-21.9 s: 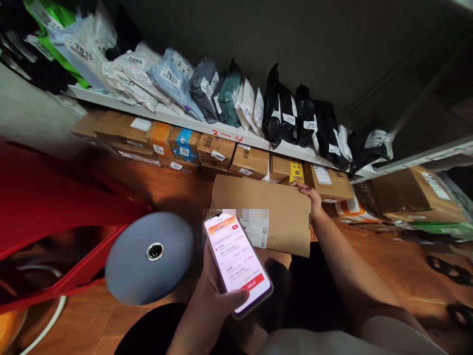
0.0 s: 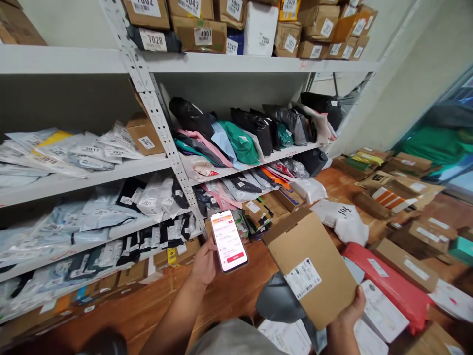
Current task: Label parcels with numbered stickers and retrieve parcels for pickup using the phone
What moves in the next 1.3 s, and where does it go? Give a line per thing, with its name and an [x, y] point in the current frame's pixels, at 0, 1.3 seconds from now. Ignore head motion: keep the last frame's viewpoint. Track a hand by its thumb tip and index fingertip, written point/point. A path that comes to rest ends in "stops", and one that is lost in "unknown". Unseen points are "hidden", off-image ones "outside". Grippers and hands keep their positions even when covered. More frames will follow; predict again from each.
smartphone: [228, 241] [245, 240]
left hand: [221, 247]/[226, 224] [229, 225]/[246, 223]

